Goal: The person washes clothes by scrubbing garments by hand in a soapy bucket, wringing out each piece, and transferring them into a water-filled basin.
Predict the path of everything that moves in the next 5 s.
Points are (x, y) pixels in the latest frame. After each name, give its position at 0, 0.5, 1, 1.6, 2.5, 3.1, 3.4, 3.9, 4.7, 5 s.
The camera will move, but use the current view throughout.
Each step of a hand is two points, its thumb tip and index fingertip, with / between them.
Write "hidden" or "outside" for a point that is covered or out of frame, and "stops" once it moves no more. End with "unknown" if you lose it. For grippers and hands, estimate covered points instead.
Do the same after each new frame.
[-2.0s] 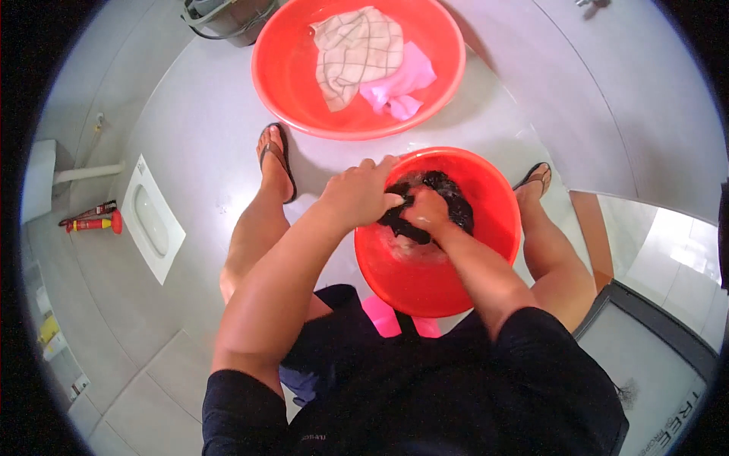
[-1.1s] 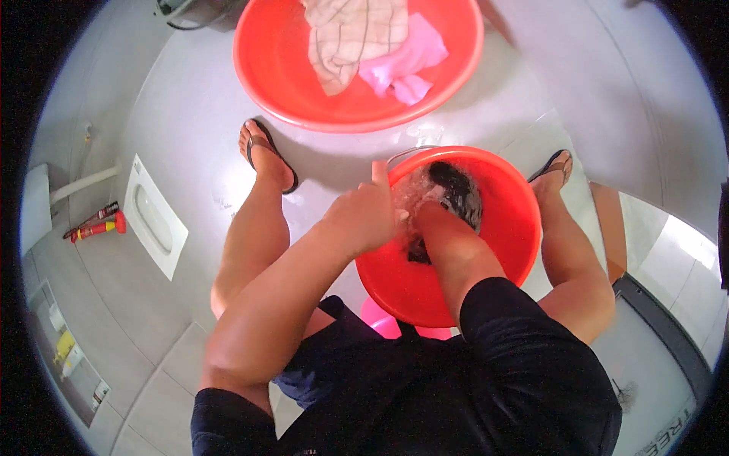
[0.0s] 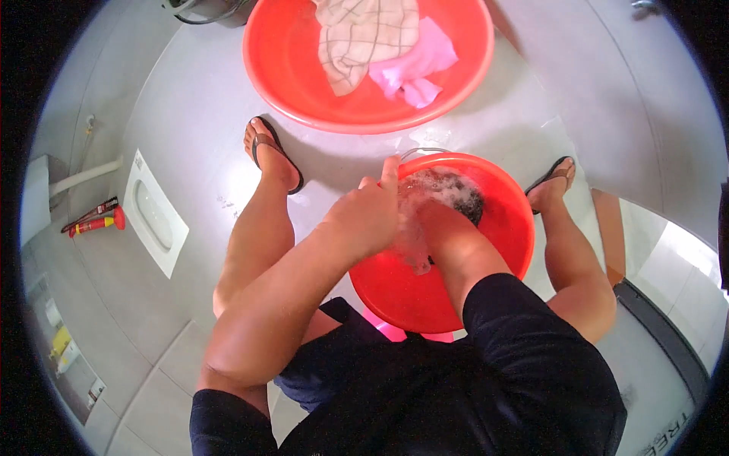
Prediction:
bunch of dark and peach garments: (440, 207) (430, 220) (441, 215) (439, 226) (434, 222) (443, 212) (436, 216) (448, 218) (429, 219) (440, 218)
left hand: (406, 222)/(383, 162) (403, 214)/(388, 154) (417, 216)/(398, 154) (403, 219)/(389, 158) (411, 215)/(409, 170) (426, 222)/(424, 166) (412, 204)/(419, 152) (419, 233)/(423, 177) (403, 215)/(398, 174) (417, 230)/(410, 187)
right hand: (405, 213)/(406, 200) (456, 235)/(463, 196) (380, 206)/(390, 178) (426, 248)/(435, 191) (458, 245)/(462, 215) (381, 208)/(388, 180) (470, 240)/(467, 216) (403, 223)/(410, 191) (423, 239)/(427, 194) (396, 219)/(402, 198)

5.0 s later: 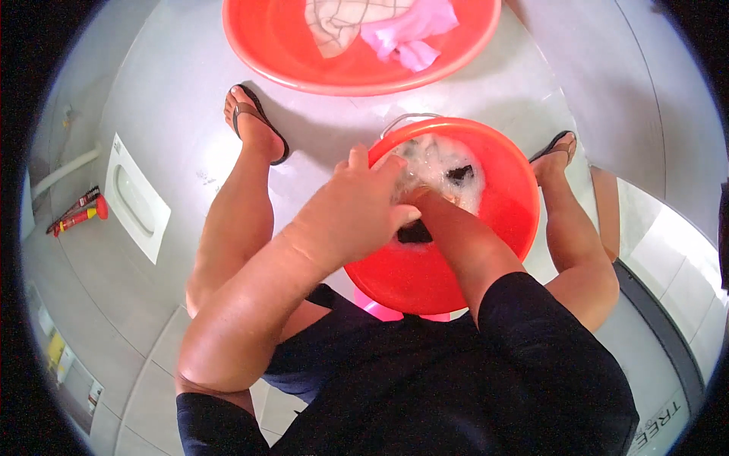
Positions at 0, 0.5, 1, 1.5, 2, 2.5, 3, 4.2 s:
bunch of dark and peach garments: (428, 197) (413, 208) (429, 198) (408, 201) (435, 197) (401, 213) (425, 197) (434, 184)
left hand: (411, 210)/(402, 163) (396, 182)/(401, 142) (393, 208)/(388, 164) (394, 196)/(398, 157) (403, 203)/(390, 159) (404, 180)/(404, 136) (398, 198)/(398, 147) (405, 198)/(401, 151)
right hand: (382, 198)/(388, 176) (437, 241)/(435, 217) (388, 215)/(381, 176) (422, 216)/(419, 191) (397, 198)/(406, 161) (421, 226)/(416, 204) (390, 209)/(396, 159) (376, 179)/(377, 160)

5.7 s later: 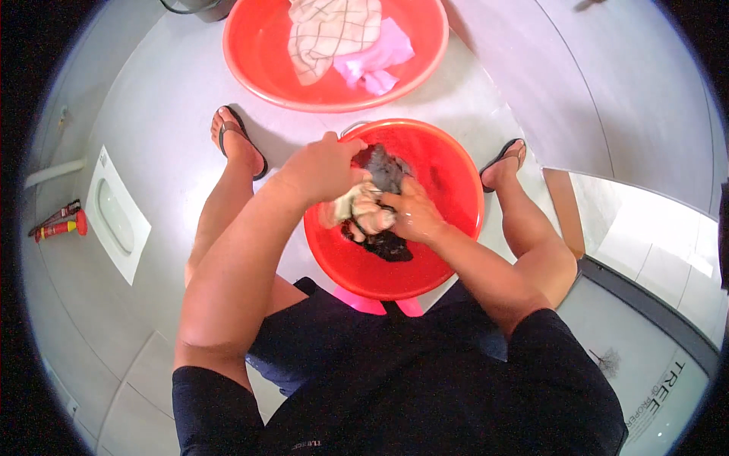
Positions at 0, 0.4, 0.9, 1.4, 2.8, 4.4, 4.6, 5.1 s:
cream checked towel: (331, 31) (331, 31) (331, 31) (331, 31) (331, 31) (331, 31) (331, 31) (377, 43)
pink cloth: (377, 57) (377, 57) (377, 57) (377, 57) (377, 57) (377, 57) (394, 88) (407, 88)
bunch of dark and peach garments: (372, 204) (387, 206) (393, 209) (383, 209) stops
wide red basin: (335, 36) (335, 36) (335, 36) (335, 36) (375, 55) (378, 65) stops
red bucket: (394, 209) (395, 209) (397, 208) (393, 209) (385, 224) stops
left hand: (365, 178)/(361, 147) (366, 187)/(361, 151) (367, 186)/(368, 155) (365, 181)/(362, 149) (356, 185)/(350, 165) (368, 209)/(372, 163) (361, 219)/(364, 169) (384, 175)/(380, 142)
right hand: (390, 217)/(381, 201) (375, 226)/(380, 186) (362, 198)/(363, 184) (445, 140)/(446, 136) (464, 95)/(467, 99) (403, 98)/(391, 77) (390, 94)/(377, 73) (432, 83)/(430, 78)

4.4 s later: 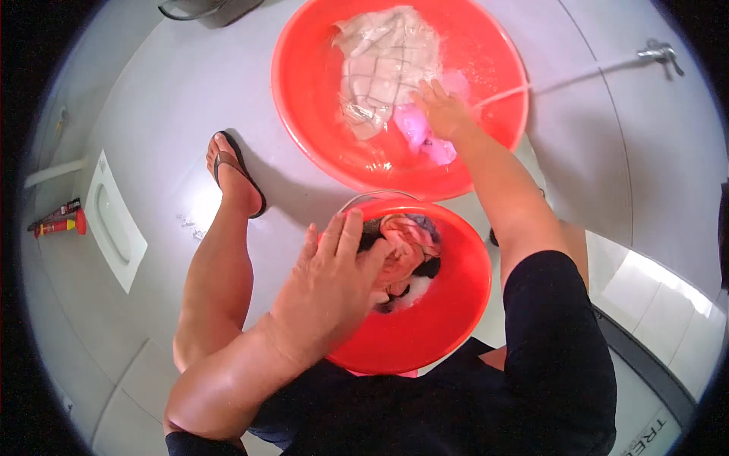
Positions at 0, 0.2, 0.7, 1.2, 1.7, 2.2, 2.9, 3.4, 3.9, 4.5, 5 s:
cream checked towel: (386, 65) (386, 65) (414, 86) (495, 246) (417, 250) (364, 239) (370, 293) (359, 269) (398, 252) (430, 250) (403, 250)
pink cloth: (429, 123) (426, 127) (441, 148) hidden (506, 365) (400, 269) (382, 277) (378, 246) (394, 292) stops
left hand: (375, 292)/(386, 241) (367, 306)/(376, 250) (398, 257)/(398, 212) (437, 147)/(452, 148) (444, 263)/(475, 259) (372, 239)/(372, 237) (341, 199)/(333, 200) (346, 228)/(338, 236) (485, 336)/(441, 319) (409, 298)/(395, 273) (436, 291)/(426, 277)
right hand: (430, 124)/(419, 96) (416, 114)/(404, 88) (470, 129)/(467, 118) unknown

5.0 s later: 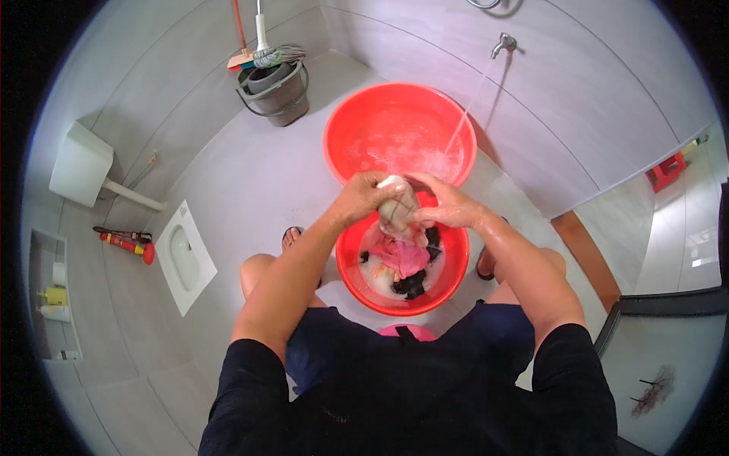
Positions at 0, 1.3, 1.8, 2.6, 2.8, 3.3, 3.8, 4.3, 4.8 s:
cream checked towel: (398, 206) (405, 207) (394, 194) (416, 196) (390, 183) (403, 182) (399, 197) (408, 213) (390, 240)
left hand: (401, 187)/(400, 192) (380, 177)/(399, 185) (381, 163)/(382, 170) (402, 171)/(414, 178) (384, 167)/(400, 175) (379, 156)/(389, 171) (371, 150)/(406, 169) (379, 195)/(404, 214) (388, 219)/(404, 220)
right hand: (417, 210)/(410, 186) (382, 173)/(392, 186) (418, 201)/(423, 202) (398, 162)/(404, 164) (387, 172)/(392, 177) (425, 159)/(423, 164) (392, 169)/(400, 150) (391, 206)/(398, 206) (377, 229)/(387, 232)

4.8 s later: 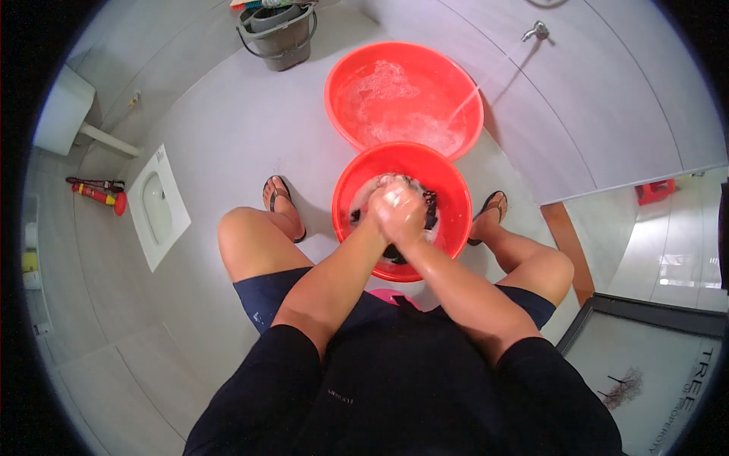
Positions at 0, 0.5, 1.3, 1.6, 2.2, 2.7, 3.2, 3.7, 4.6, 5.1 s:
cream checked towel: (394, 196) (411, 195) (388, 208) (406, 197) (374, 243) (412, 196) (401, 197) (430, 216) (405, 93) (405, 93)
left hand: (392, 175)/(408, 178) (405, 180)/(411, 188) (383, 179)/(403, 183) (391, 167)/(416, 186) (383, 184)/(399, 193) (398, 175)/(407, 176) (392, 185)/(403, 191) (432, 204)/(429, 203) (362, 144)/(368, 150) (397, 188)/(394, 193)
right hand: (388, 182)/(397, 186) (412, 214)/(421, 202) (373, 200)/(383, 199) (407, 202)/(433, 198) (369, 253)/(372, 233) (427, 182)/(420, 182) (407, 179)/(409, 185) (427, 197)/(419, 198) (412, 176)/(420, 168) (405, 212)/(407, 207)

